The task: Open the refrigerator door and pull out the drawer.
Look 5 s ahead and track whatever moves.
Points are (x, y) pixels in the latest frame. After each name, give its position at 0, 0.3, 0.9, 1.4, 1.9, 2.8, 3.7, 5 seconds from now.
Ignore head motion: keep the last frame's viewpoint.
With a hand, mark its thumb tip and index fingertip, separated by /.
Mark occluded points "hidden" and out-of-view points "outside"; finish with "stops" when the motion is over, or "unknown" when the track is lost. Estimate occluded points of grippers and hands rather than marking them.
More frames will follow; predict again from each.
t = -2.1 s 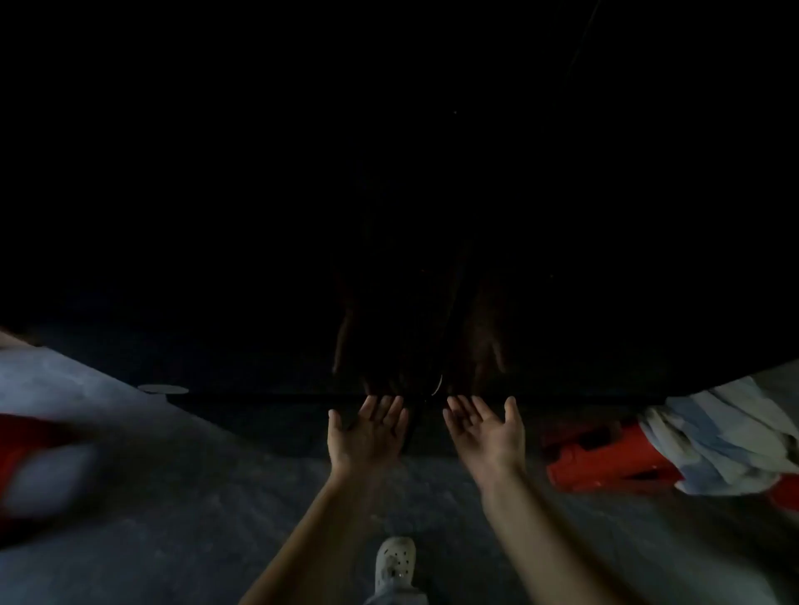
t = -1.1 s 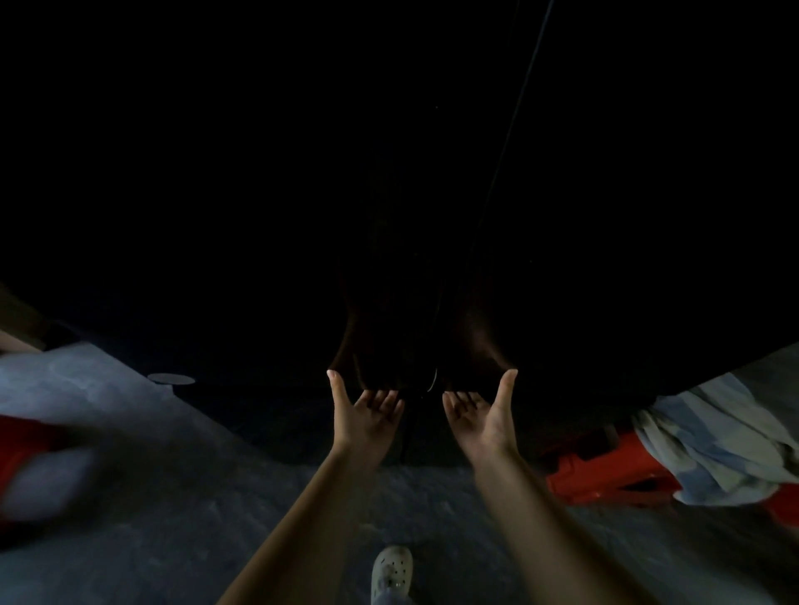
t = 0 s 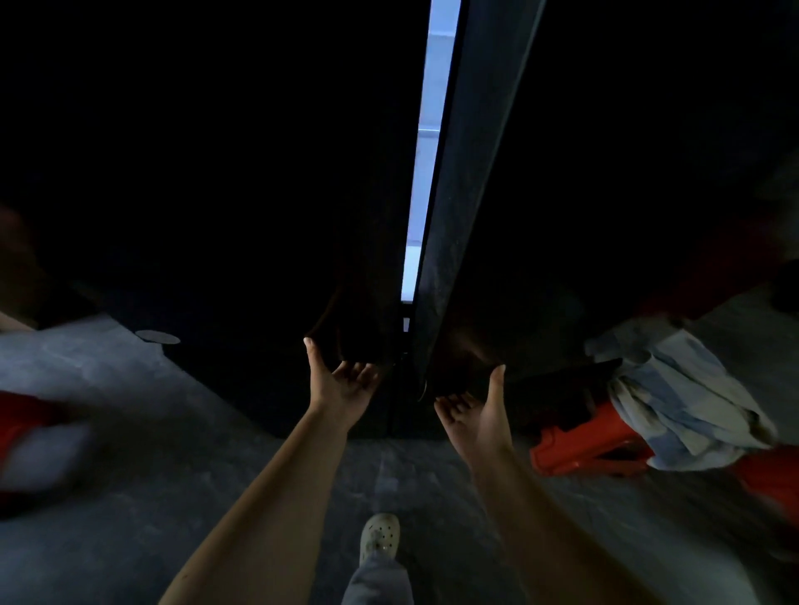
black refrigerator door: (231, 175) (200, 197) (169, 245) (131, 307) (130, 264) outside outside outside
black refrigerator door: (612, 187) (620, 213) (651, 254) (670, 265) (686, 241) outside (726, 590) (726, 590)
left hand: (316, 335)/(371, 344) (301, 375)/(354, 382) unknown
right hand: (495, 368)/(451, 383) (513, 394)/(462, 400) (529, 435)/(489, 436) (457, 559)/(452, 515) (479, 512)/(467, 455) outside/(514, 571) outside/(229, 529) outside

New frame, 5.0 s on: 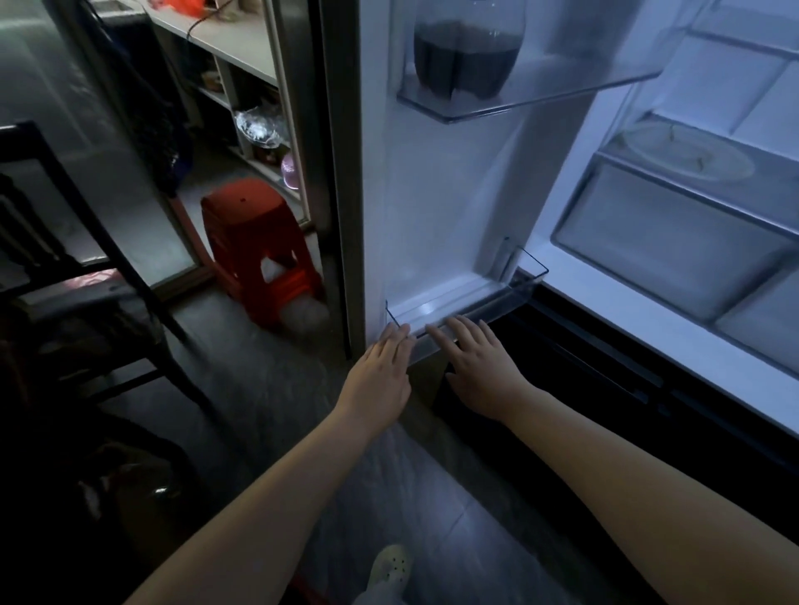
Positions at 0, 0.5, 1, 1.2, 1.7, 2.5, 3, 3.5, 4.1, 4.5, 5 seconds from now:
black refrigerator door: (456, 175) (445, 140) (459, 127) (465, 129) (461, 257) stops
left hand: (410, 369)/(413, 326) (364, 333)/(365, 294) (350, 322)/(355, 290) (352, 321)/(353, 287) (359, 317)/(351, 280) (682, 449)/(707, 398) (774, 485)/outside outside outside outside outside
right hand: (443, 369)/(429, 319) (395, 337)/(382, 284) (391, 338)/(378, 285) (385, 340)/(374, 283) (379, 319)/(376, 270) (738, 482)/outside (773, 515)/outside outside outside outside outside

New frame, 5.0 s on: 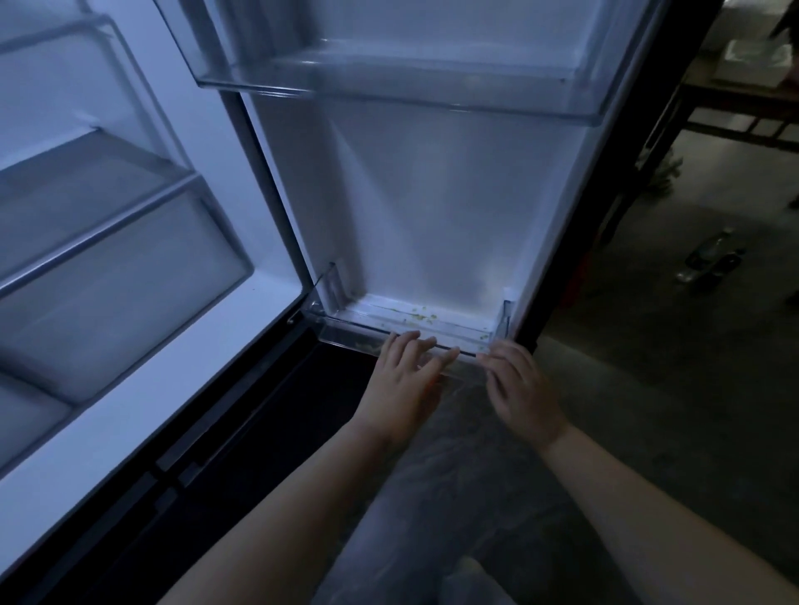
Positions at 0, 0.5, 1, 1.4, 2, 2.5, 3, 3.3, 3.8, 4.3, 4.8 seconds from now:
black refrigerator door: (431, 168) (424, 149) (411, 149) (356, 283) stops
clear-fronted refrigerator drawer: (27, 418) (27, 418) (27, 418) (27, 418) (27, 418) (27, 418) (27, 418) (27, 418) outside outside outside
clear-fronted refrigerator drawer: (119, 299) (119, 299) (119, 299) (119, 299) (119, 299) (119, 299) (119, 299) (119, 299) (141, 278) (150, 280) (156, 288)
left hand: (443, 401)/(450, 349) (476, 342)/(479, 303) (478, 329)/(483, 285) (496, 316)/(469, 279) (206, 361)/(157, 316) outside outside outside outside outside outside
right hand: (490, 370)/(480, 354) (515, 312)/(510, 299) (511, 297)/(509, 280) (501, 304)/(506, 282) (262, 328)/(241, 288) (32, 361)/outside (15, 357)/outside outside (68, 288)/(52, 296) (83, 277)/(69, 298) (105, 281)/(80, 307)

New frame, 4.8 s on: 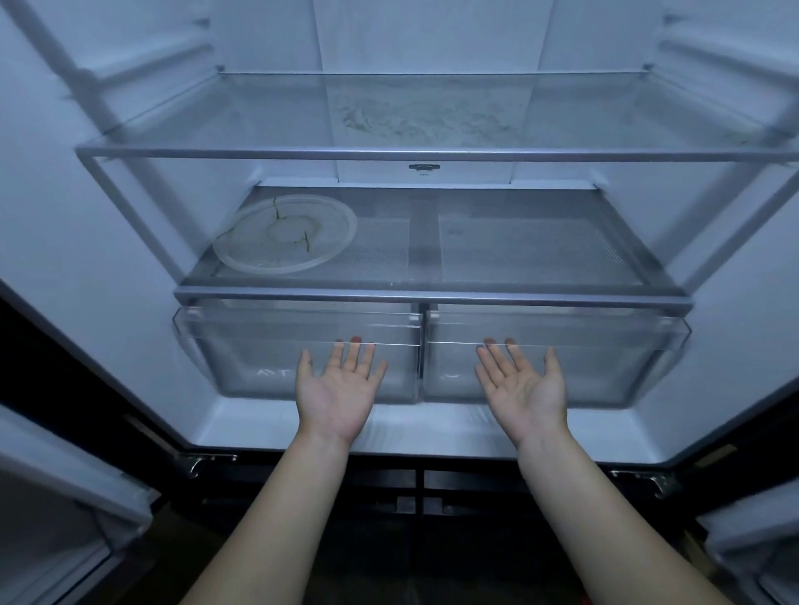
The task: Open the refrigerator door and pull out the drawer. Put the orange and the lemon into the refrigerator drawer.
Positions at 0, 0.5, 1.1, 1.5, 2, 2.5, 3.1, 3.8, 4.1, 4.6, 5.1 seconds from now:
clear-fronted refrigerator drawer: (303, 353) (294, 376) (285, 401) (283, 416) (277, 433) (274, 434) (286, 468) (286, 468) (286, 468) (286, 468) hidden
clear-fronted refrigerator drawer: (549, 358) (559, 383) (571, 405) (574, 417) (583, 432) (586, 434) (587, 434) (587, 434) (587, 434) (587, 434) hidden
left hand: (314, 347)/(350, 338) (309, 374)/(347, 361) (306, 413)/(344, 397) (303, 435)/(343, 416) (293, 464)/(335, 440) (295, 465)/(333, 444) (389, 461)/(380, 416) (395, 468)/(383, 409) (396, 472)/(376, 408) outside unknown
right hand: (544, 345)/(502, 340) (552, 379)/(507, 369) (561, 414)/(514, 400) (567, 438)/(520, 421) (570, 463)/(525, 445) (565, 468)/(525, 451) (458, 472)/(469, 417) (477, 496)/(469, 433) (450, 474)/(456, 416) outside/(99, 598) unknown

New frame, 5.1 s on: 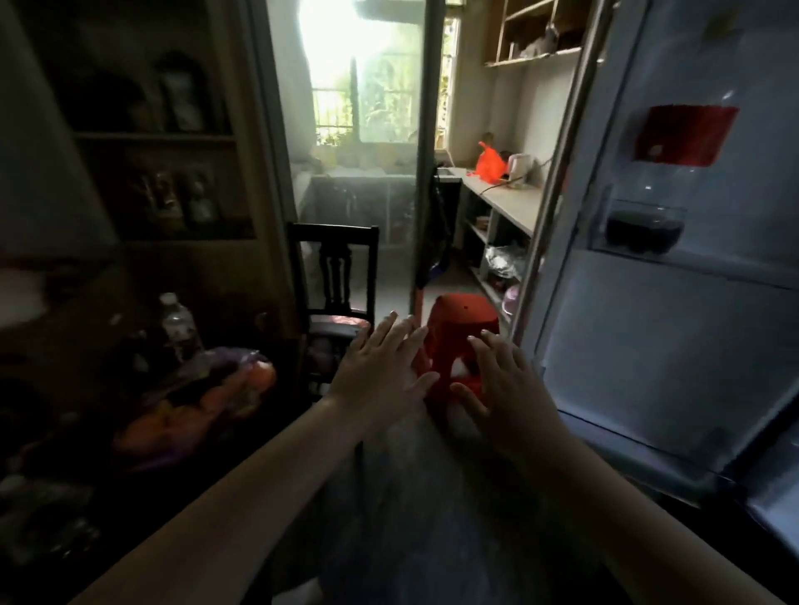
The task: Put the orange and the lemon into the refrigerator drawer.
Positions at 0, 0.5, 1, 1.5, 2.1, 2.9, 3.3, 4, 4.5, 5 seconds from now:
orange: hidden (184, 416) (184, 416) (184, 416) (184, 416) (192, 424) (195, 423) (179, 372) (275, 321) (428, 365)
yellow lemon: hidden hidden (180, 411) (180, 411) (180, 411) (173, 411) (174, 414) (190, 343) (298, 300) (463, 346)
left hand: (438, 370)/(423, 320) (239, 403)/(227, 361) (212, 399)/(188, 383) (224, 390)/(191, 390) (196, 399)/(173, 394) (194, 420)/(179, 419) (202, 416)/(185, 418) (189, 368)/(166, 358) (282, 325)/(272, 308) (438, 380)/(431, 347)
right hand: (449, 382)/(470, 327) (264, 399)/(279, 352) (242, 383)/(242, 351) (261, 361)/(250, 339) (225, 382)/(211, 364) (182, 410)/(170, 407) (183, 417)/(166, 410) (197, 353)/(185, 335) (304, 316)/(297, 294) (454, 366)/(463, 333)

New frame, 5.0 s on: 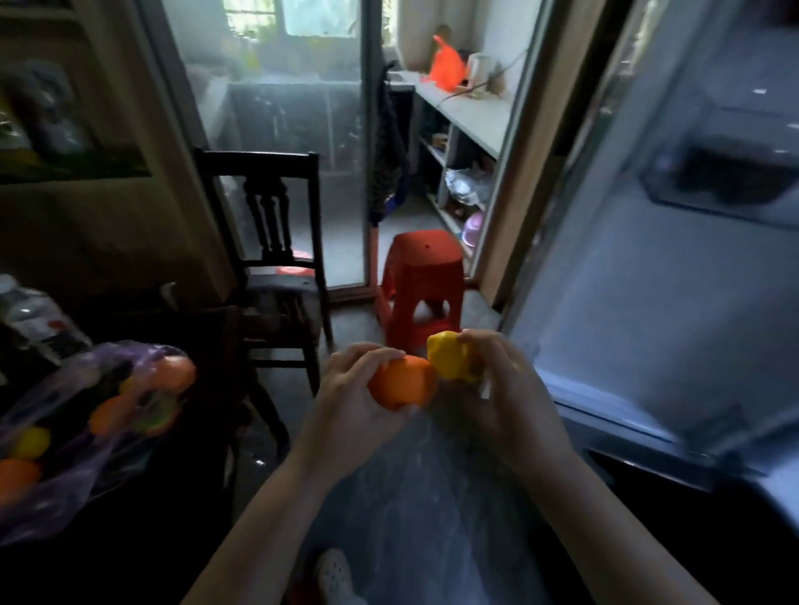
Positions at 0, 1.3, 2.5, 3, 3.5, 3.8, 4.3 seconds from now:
orange: (403, 383) outside outside outside outside outside outside
yellow lemon: (454, 357) outside outside outside outside outside outside
left hand: (420, 410)/(405, 356) outside outside outside outside outside outside
right hand: (442, 386)/(453, 336) outside outside outside outside outside outside

